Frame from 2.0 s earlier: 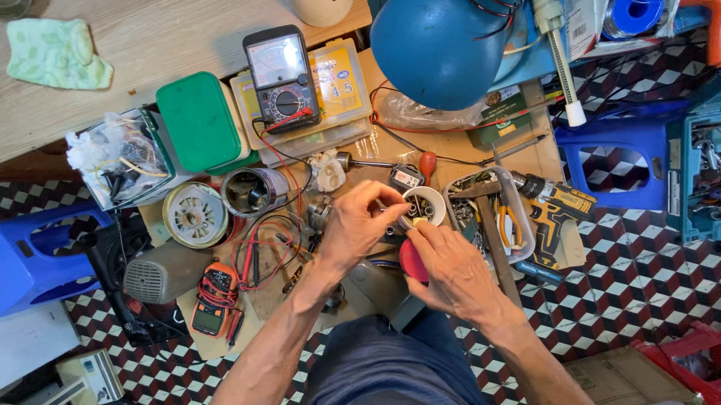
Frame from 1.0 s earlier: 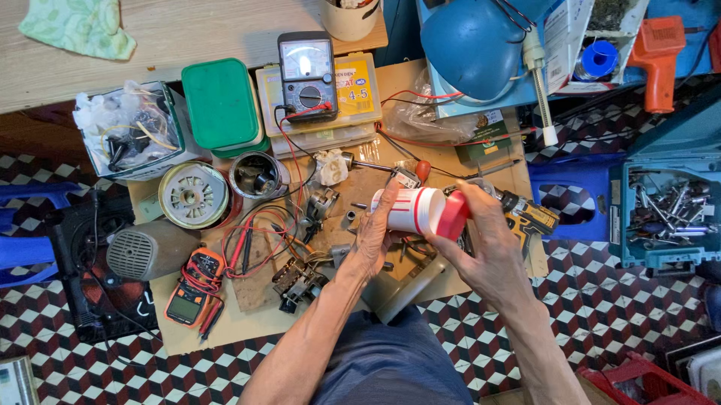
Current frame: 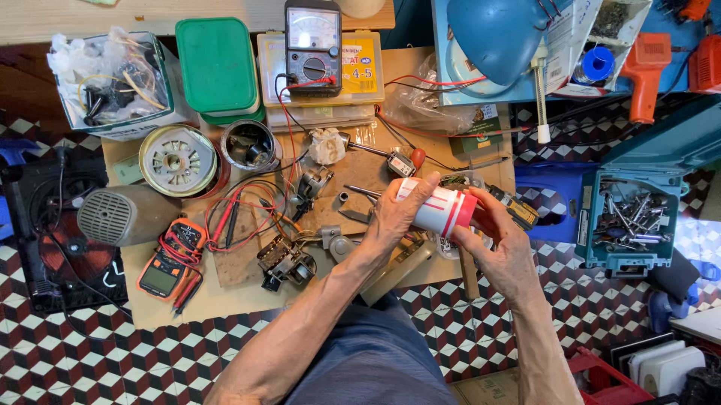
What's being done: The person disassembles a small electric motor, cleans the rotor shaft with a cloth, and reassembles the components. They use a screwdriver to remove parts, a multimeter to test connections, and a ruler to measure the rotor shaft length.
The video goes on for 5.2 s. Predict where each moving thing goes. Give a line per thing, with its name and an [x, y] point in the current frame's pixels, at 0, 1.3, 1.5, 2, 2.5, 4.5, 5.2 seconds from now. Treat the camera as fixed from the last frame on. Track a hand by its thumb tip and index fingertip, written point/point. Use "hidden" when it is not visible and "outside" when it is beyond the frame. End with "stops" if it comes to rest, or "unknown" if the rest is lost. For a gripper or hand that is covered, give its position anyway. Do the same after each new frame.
white plastic jar with red stripes: [428, 207] [426, 210] [427, 205] [445, 155] outside hidden hidden
red jar lid: [464, 214] [460, 219] [458, 214] [479, 166] outside hidden hidden
metal motor end housing: [312, 183] [312, 183] [312, 183] [312, 183] [312, 183] [395, 173] [390, 187]
left hand: [431, 182]/[425, 188] [427, 179]/[433, 204] [430, 175]/[436, 198] [450, 119]/[454, 145] [426, 90]/[431, 89] [393, 192]/[374, 171] [388, 198]/[371, 184]
right hand: [457, 232]/[472, 191] [462, 217]/[468, 196] [485, 197]/[470, 207] [465, 183]/[492, 145] outside [716, 236]/outside [541, 253]/[545, 241]

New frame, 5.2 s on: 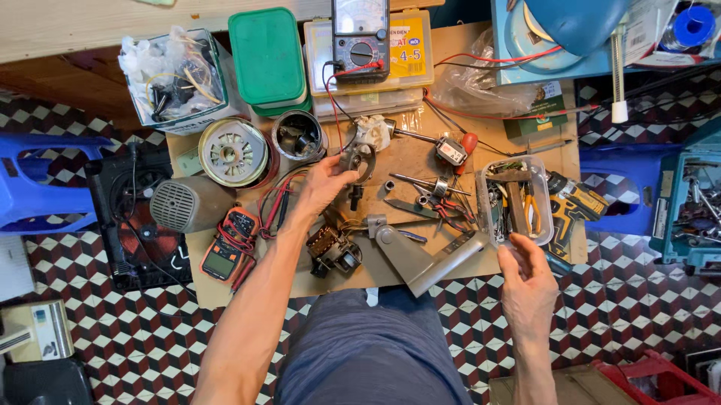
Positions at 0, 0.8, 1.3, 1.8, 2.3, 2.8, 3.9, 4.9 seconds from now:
metal motor end housing: [358, 162] [338, 161] [340, 157] [359, 151] [273, 171] [285, 160] [305, 91] [305, 91]
motor rotor with long shaft and brass-coloured rim: [389, 128] [389, 128] [389, 128] [389, 128] [388, 102] hidden [392, 56] [386, 51]
left hand: [354, 175]/[343, 157] [328, 171]/[328, 162] [328, 169]/[328, 157] [351, 162]/[338, 148] [277, 187]/[254, 169] [296, 173]/[265, 153] [371, 93]/[357, 72] [364, 66]/[373, 63]
right hand: [504, 250]/[513, 236] [473, 223]/[481, 209] [450, 183]/[458, 169] [453, 173]/[460, 162] [396, 124]/[394, 102] [380, 110]/[380, 86] [387, 96]/[403, 50] [497, 81]/[503, 68]

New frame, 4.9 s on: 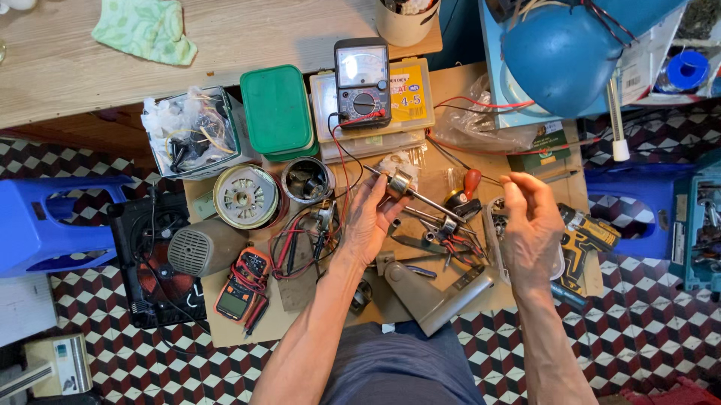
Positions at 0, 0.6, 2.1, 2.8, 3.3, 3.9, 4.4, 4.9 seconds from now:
motor rotor with long shaft and brass-coloured rim: [399, 183] [411, 182] [457, 136] [467, 121] [470, 119] [464, 123] stops
left hand: [379, 181]/[386, 175] [393, 182]/[398, 177] [465, 155]/[463, 119] [465, 141]/[477, 99] [467, 139]/[479, 98] [454, 107]/[461, 133] [452, 106]/[462, 135] [461, 128]/[457, 119]
right hand: [499, 190]/[502, 177] [439, 193]/[433, 186] [480, 134]/[473, 135] [495, 117]/[479, 117] [489, 119]/[481, 118] [494, 119]/[479, 120] stops

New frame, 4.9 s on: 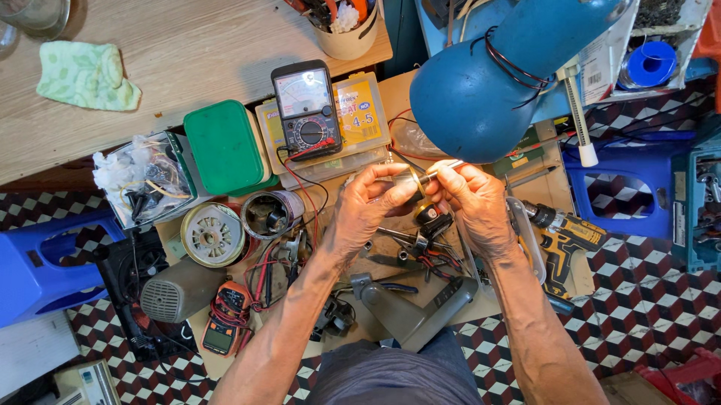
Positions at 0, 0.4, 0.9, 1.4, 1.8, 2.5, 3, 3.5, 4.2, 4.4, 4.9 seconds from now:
motor rotor with long shaft and brass-coloured rim: [409, 185] [407, 185] [403, 187] [392, 194] [384, 202] [392, 232] [390, 235] [380, 248] [358, 237] [358, 236] [349, 241]
steel motor rotor with long shaft: [419, 243] [419, 243] [419, 243] [419, 243] [419, 243] [419, 243] [419, 243] [419, 243] [419, 243] [419, 209] [418, 207]
left hand: [406, 188]/[406, 170] [415, 203]/[406, 169] [412, 208]/[397, 168] [400, 214]/[379, 169] [389, 220]/[370, 178] [398, 252]/[377, 210] [393, 252]/[385, 224] [383, 261]/[378, 237] [356, 244]/[355, 221] [351, 241]/[356, 219] [346, 240]/[352, 225]
right hand: [446, 172]/[432, 172] [444, 174]/[432, 175] [433, 178]/[425, 177] [422, 185]/[412, 181] [408, 196]/[402, 188] [413, 226]/[407, 220] [407, 227]/[406, 230] [390, 239]/[391, 241] [431, 213]/[433, 201] [426, 213]/[424, 200] [427, 204]/[425, 201]

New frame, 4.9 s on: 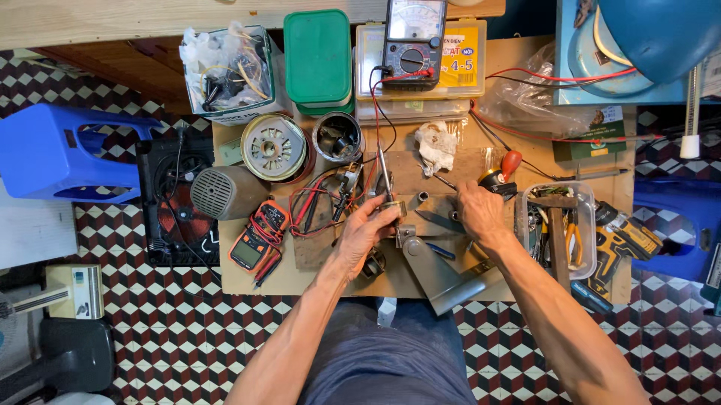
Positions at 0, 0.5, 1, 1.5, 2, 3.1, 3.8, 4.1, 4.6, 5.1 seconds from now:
motor rotor with long shaft and brass-coloured rim: [393, 210] [434, 205] [433, 200] [443, 195] [441, 197] [445, 191] [450, 180] [450, 178] [449, 179] [442, 175]
steel motor rotor with long shaft: [467, 194] [524, 227] [506, 229] [482, 196] [495, 206] [491, 202] [497, 191] [494, 188] [491, 185] [479, 180]
left hand: [393, 208]/[397, 196] [437, 203]/[435, 193] [427, 193]/[438, 191] [433, 185]/[447, 181] [424, 190]/[447, 177] [430, 183]/[443, 172] [440, 179]/[449, 164] [442, 177]/[451, 162] [441, 176]/[448, 162] [438, 169]/[441, 161]
right hand: [465, 196]/[464, 192] [532, 199]/[514, 202] [500, 228]/[487, 217] [485, 192]/[463, 193] [498, 195]/[471, 190] [496, 194]/[477, 181] [500, 185]/[483, 174] [500, 181]/[482, 170] [498, 179]/[480, 170] [489, 174]/[471, 168]

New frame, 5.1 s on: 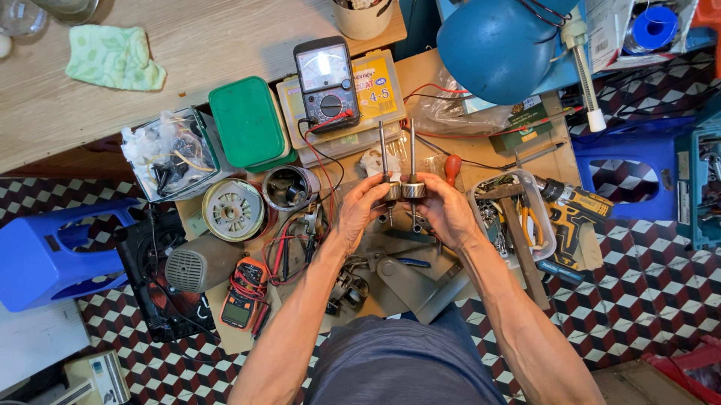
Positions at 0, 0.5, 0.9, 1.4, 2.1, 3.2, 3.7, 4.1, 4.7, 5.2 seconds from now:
motor rotor with long shaft and brass-coloured rim: [390, 190] [376, 193] [373, 194] [370, 200] [369, 175] [300, 233] [270, 220] [303, 204] [436, 260] [649, 320]
steel motor rotor with long shaft: [412, 190] [414, 193] [415, 193] [418, 189] [392, 137] [172, 66] [136, 109] [136, 109] [136, 109] hidden
left hand: [382, 186]/[388, 176] [370, 186]/[377, 179] [367, 189]/[375, 181] [367, 195]/[371, 188] [361, 172]/[369, 162] [291, 238]/[302, 223] [264, 230]/[278, 211] [299, 207]/[307, 190] [412, 241]/[426, 237] [629, 310]/[637, 301]
right hand: [432, 179]/[415, 177] [423, 185]/[417, 182] [421, 186]/[416, 183] [411, 183]/[420, 185] [407, 125]/[404, 124] [203, 68]/[210, 45] [217, 86]/[226, 64] [310, 235]/[321, 198] [458, 297]/[474, 272] [661, 349]/[670, 329]

